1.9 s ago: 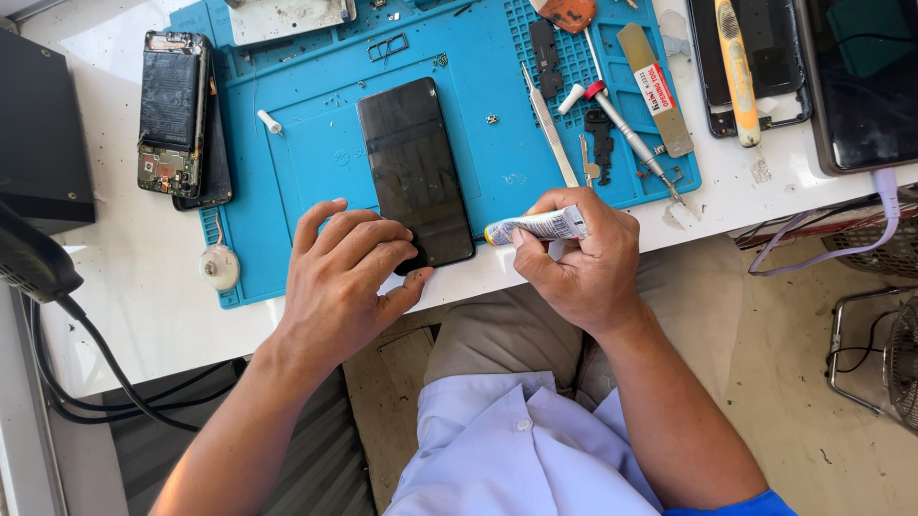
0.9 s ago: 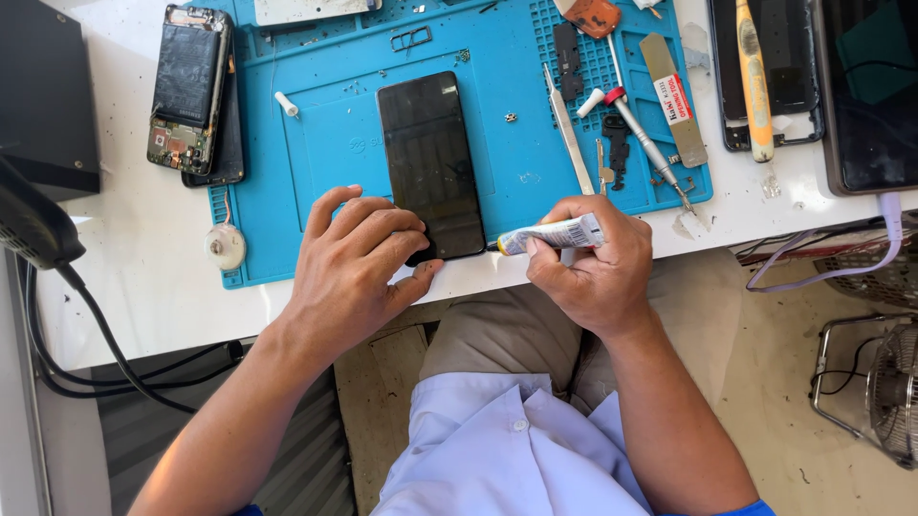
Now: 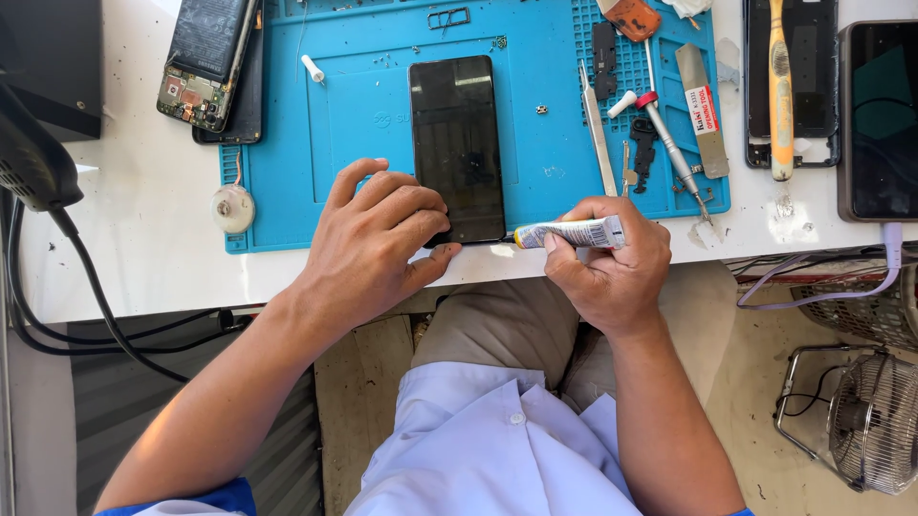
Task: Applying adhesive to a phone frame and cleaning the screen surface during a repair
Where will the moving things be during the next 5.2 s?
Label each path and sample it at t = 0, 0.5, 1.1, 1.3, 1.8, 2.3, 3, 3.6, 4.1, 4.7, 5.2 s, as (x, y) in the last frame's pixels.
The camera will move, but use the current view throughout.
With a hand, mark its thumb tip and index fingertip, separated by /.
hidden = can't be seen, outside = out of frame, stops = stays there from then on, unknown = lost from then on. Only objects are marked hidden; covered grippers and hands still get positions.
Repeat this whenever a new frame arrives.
yellow and silver glue tube: (569, 234) (565, 255) (561, 276) (559, 277) (557, 276) (548, 274) (541, 275) (608, 276) (653, 272) (661, 273) (667, 276)
left hand: (463, 241)/(443, 227) (460, 241)/(441, 227) (459, 241)/(436, 232) (459, 239)/(435, 230) (459, 238)/(435, 231) (458, 238)/(436, 228) (459, 237)/(435, 231) (457, 236)/(436, 229) (458, 239)/(449, 229) (461, 248)/(455, 227) (441, 160)/(441, 127)
right hand: (554, 237)/(568, 223) (552, 249)/(571, 243) (548, 274)/(572, 271) (547, 275)/(570, 269) (543, 272)/(566, 266) (539, 267)/(557, 265) (531, 269)/(549, 263) (587, 279)/(619, 269) (639, 275)/(664, 266) (646, 275)/(672, 269) (651, 277)/(682, 270)

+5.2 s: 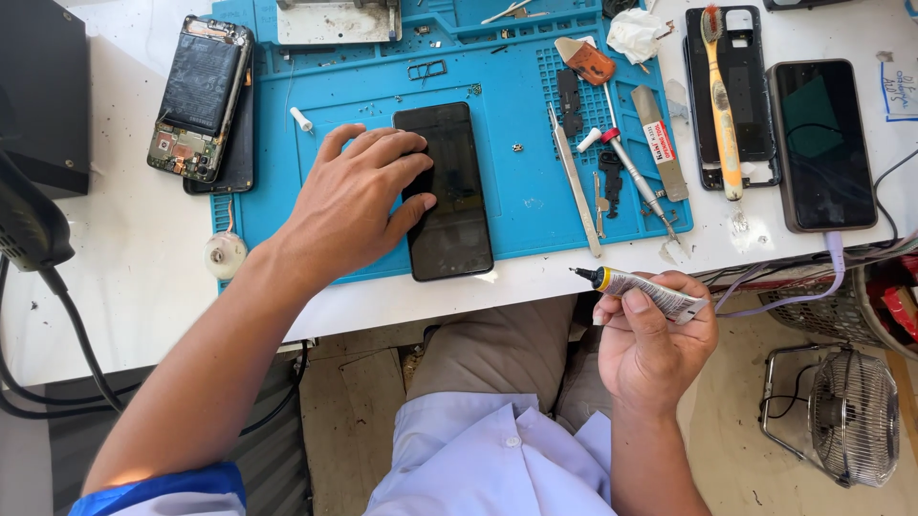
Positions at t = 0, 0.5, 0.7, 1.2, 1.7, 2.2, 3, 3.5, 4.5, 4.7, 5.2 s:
yellow and silver glue tube: (645, 292) (657, 299) (653, 308) (669, 349) (667, 350) (660, 358) (724, 367) (562, 78) outside stops
crumpled white tissue: (637, 33) (637, 33) (637, 33) (637, 33) (637, 33) (637, 33) (637, 33) (637, 33) (637, 33) (637, 33) outside
left hand: (429, 198)/(426, 168) (427, 203)/(424, 168) (431, 211)/(425, 166) (446, 230)/(451, 190) (502, 347)/(478, 359) (382, 329)/(390, 325) (375, 312)/(391, 301) (371, 270)/(377, 265) (349, 250)/(370, 226) (373, 245)/(391, 231) (452, 228)/(455, 151)
right hand: (631, 294)/(658, 286) (644, 309)/(667, 297) (640, 324)/(663, 306) (665, 373)/(671, 346) (665, 381)/(650, 320) (657, 385)/(633, 329) (715, 386)/(697, 342) (538, 89)/(542, 36) outside (673, 19)/outside outside

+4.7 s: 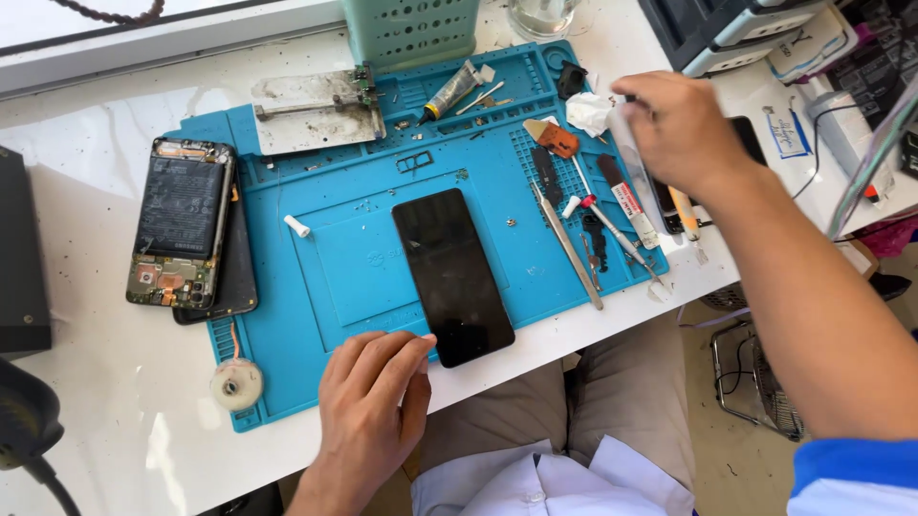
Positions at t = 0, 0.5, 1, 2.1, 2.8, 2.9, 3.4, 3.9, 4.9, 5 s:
crumpled white tissue: (590, 112) (606, 84) (621, 93) hidden hidden hidden outside (636, 120) (415, 186) (412, 190)
left hand: (416, 358)/(432, 342) (463, 310)/(452, 239) (474, 312)/(453, 237) (461, 316)/(455, 245) (458, 317)/(450, 243) (459, 316)/(451, 243) (461, 312)/(455, 241) (466, 309)/(458, 236) (485, 315)/(456, 235) (485, 314)/(456, 235)
right hand: (623, 109)/(608, 85) (614, 82)/(611, 73) (635, 98)/(626, 73) outside outside outside outside (635, 117)/(640, 108) (420, 183)/(413, 184) (421, 190)/(414, 190)

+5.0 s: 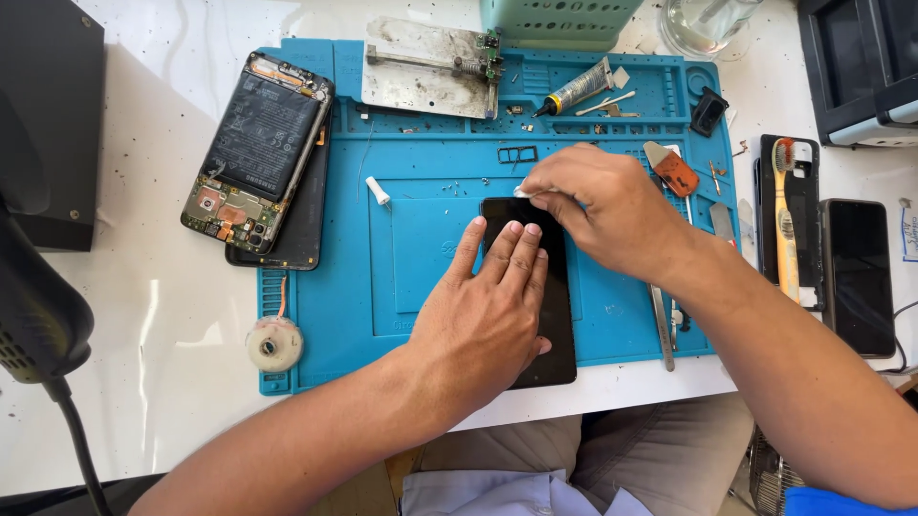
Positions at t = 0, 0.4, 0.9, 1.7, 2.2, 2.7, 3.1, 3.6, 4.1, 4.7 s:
crumpled white tissue: (524, 191) (499, 200) hidden hidden hidden hidden (535, 199) (473, 207) (513, 198) (562, 187)
right hand: (534, 194)/(525, 190) (515, 190)/(503, 206) (536, 196)/(517, 205) (763, 9)/(748, 9) unknown

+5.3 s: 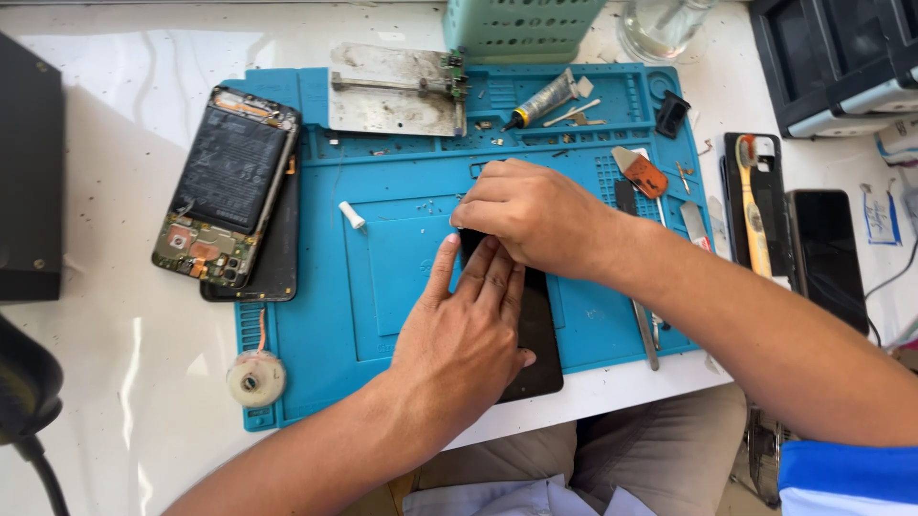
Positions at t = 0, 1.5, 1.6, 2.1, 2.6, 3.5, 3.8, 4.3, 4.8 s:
crumpled white tissue: hidden (532, 211) (533, 213) (544, 274) (553, 306) (558, 339) (551, 223) (579, 347) (552, 220)
right hand: (481, 215)/(464, 224) (536, 211)/(529, 204) (540, 212)/(531, 210) (553, 280)/(540, 271) (563, 315)/(545, 310) (567, 343)/(553, 338) (547, 220)/(539, 223) (569, 341)/(564, 348) (546, 214)/(541, 223)

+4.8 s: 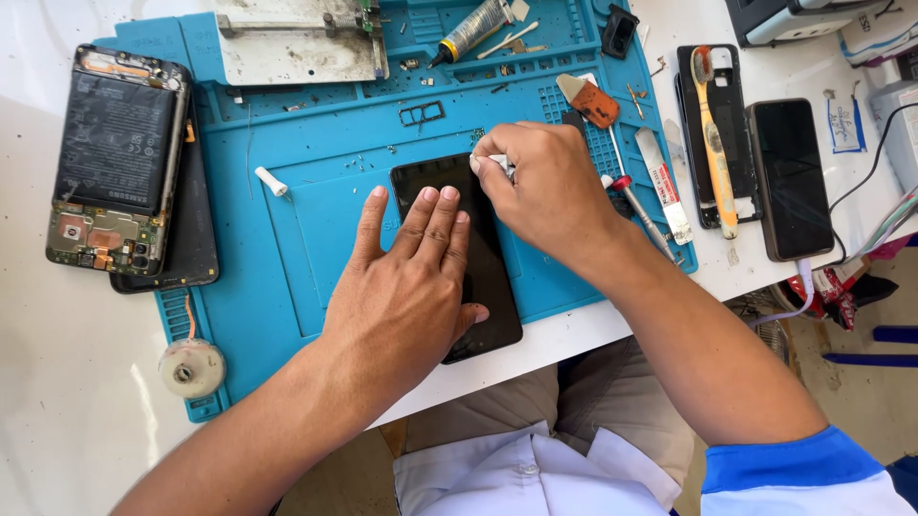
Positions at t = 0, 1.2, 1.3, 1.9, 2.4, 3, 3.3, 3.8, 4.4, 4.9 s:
crumpled white tissue: (491, 163) (536, 307) (521, 270) (497, 176) (562, 311) (562, 253) (507, 162) (474, 159) (487, 166) (512, 305)
right hand: (482, 157)/(480, 168) (518, 305)/(509, 305) (506, 266)/(500, 270) (481, 172)/(475, 183) (556, 308)/(546, 313) (548, 274)/(543, 233) (493, 170)/(490, 145) (480, 161)/(468, 147) (471, 169)/(471, 170) (511, 307)/(507, 304)

